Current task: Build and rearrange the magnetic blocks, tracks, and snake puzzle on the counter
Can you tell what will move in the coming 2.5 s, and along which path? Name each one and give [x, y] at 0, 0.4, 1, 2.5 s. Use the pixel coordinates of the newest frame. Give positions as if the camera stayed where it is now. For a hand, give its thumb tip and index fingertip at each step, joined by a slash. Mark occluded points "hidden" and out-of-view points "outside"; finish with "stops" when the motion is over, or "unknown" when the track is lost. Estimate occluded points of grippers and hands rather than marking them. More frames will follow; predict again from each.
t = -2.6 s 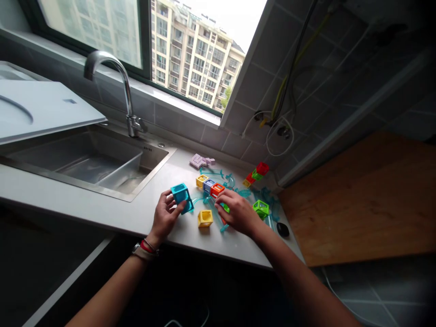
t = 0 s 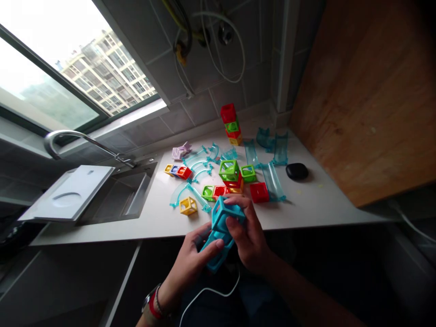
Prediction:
blue two-cube magnetic block stack: hidden [205, 244] [205, 243] outside
blue magnetic cube: [227, 215] [224, 217] [227, 221] outside
right hand: [231, 216]/[228, 203] [221, 215]/[216, 200] [219, 220]/[224, 214] outside/[247, 316]

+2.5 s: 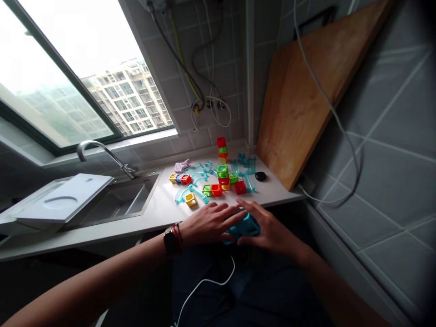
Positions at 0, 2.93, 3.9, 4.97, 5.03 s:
blue two-cube magnetic block stack: [232, 233] [208, 152] hidden [209, 151] [209, 151]
blue magnetic cube: [249, 225] [205, 144] hidden [207, 143] [207, 143]
left hand: [236, 241]/[247, 215] [209, 148]/[206, 148] unknown
right hand: [240, 244]/[237, 200] [256, 192]/[257, 198] stops

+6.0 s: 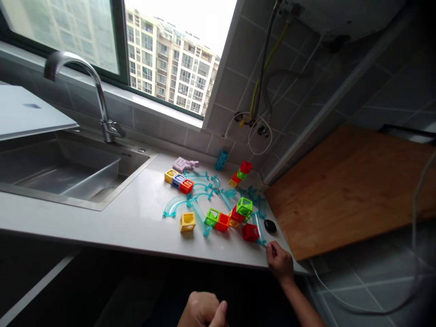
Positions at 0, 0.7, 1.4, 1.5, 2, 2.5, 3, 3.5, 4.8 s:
green magnetic cube: [245, 206] [245, 206] [245, 206] [245, 206] [246, 208] [264, 204] [259, 205] [241, 204] [242, 206]
green magnetic cube: [246, 215] [246, 215] [246, 215] [246, 215] [246, 215] [246, 215] [246, 215] [246, 215] [254, 209]
left hand: [223, 304]/outside [225, 309]/[215, 301] [244, 204]/[248, 192] [248, 207]/[253, 190] [242, 217]/[247, 199] [243, 217]/[246, 207] [244, 215]/[248, 201] [240, 211]/[245, 197] [240, 212]/[244, 201]
right hand: [270, 247]/[269, 252] [267, 251]/[270, 252] [262, 206]/[260, 201] [257, 205]/[257, 197] [246, 216]/[250, 200] [260, 209]/[268, 198] [257, 211]/[265, 198] [252, 216]/[261, 198] [257, 210]/[260, 208]

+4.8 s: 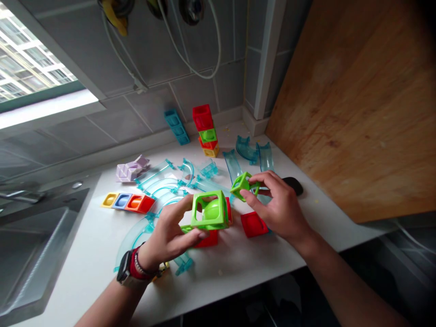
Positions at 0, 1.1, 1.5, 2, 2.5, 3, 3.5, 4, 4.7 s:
green magnetic cube: [209, 212] [211, 211] [213, 213] [211, 215] [210, 215] [210, 214] [227, 223] [291, 161] [345, 157]
green magnetic cube: [244, 187] [245, 206] [243, 208] [245, 211] [243, 211] [243, 210] [259, 220] [300, 171] [338, 168]
left hand: [206, 233]/[208, 201] [205, 234]/[206, 201] [202, 233]/[202, 196] [201, 234]/[201, 196] [203, 231]/[199, 195] [203, 243]/[202, 197] [171, 243]/[200, 202] [204, 170]/[192, 150] [217, 133]/[208, 130]
right hand: [245, 193]/[250, 186] [241, 233]/[248, 191] [236, 238]/[242, 187] [237, 239]/[240, 195] [238, 237]/[238, 197] [236, 241]/[240, 194] [265, 202]/[244, 198] [328, 154]/[309, 166] [398, 144]/[362, 159]

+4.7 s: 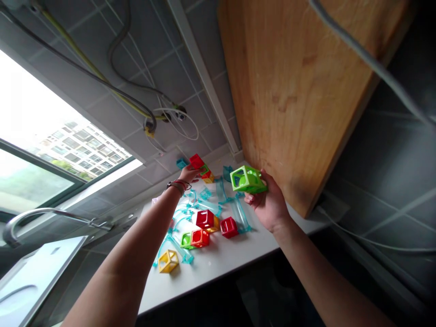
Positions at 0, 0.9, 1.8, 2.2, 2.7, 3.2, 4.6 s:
green magnetic cube: [243, 179] [239, 182] [231, 199] [230, 199] [234, 193] [243, 203] [254, 215]
green magnetic cube: [258, 183] [254, 185] [255, 194] [256, 196] [260, 189] [256, 184] [265, 224]
red and green magnetic cube pair: [200, 165] [187, 164] [200, 194] [202, 192] [207, 186] [245, 231] [232, 232]
left hand: [205, 169]/[202, 168] [193, 167]/[192, 169] [211, 206]/[215, 199] [202, 190]/[216, 192] [216, 200]/[215, 185] [222, 234]/[215, 172] [234, 237]/[244, 224]
right hand: [261, 170]/[255, 178] [258, 172]/[252, 179] [247, 186]/[245, 184] [246, 189]/[246, 184] [249, 190]/[250, 173] [240, 200]/[250, 179] [255, 204]/[248, 168]

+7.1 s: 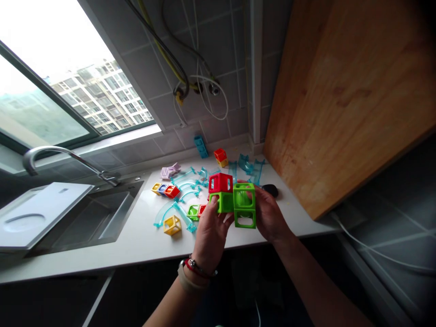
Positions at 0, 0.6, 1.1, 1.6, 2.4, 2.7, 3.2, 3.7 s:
green magnetic cube: [244, 197] [242, 205] [246, 195] [239, 196] [238, 191] [232, 188] [234, 190] [239, 200]
green magnetic cube: [245, 217] [251, 190] [260, 185] [255, 188] [256, 194] [246, 202] [244, 206] [244, 220]
red and green magnetic cube pair: [221, 193] [216, 191] [215, 189] [217, 190] [212, 186] [213, 189] [215, 189] [221, 195]
left hand: [216, 200]/[223, 194] [216, 205]/[219, 197] [222, 204]/[219, 192] [225, 206]/[220, 193] [219, 202]/[215, 191] [222, 205]/[217, 192] [223, 207]/[217, 196] [224, 214]/[222, 202]
right hand: [247, 192]/[239, 183] [255, 186]/[254, 172] [261, 183]/[259, 177] [259, 188]/[258, 173] [251, 189]/[248, 187] [240, 197]/[243, 191] [236, 202]/[238, 188] [231, 214]/[234, 197]

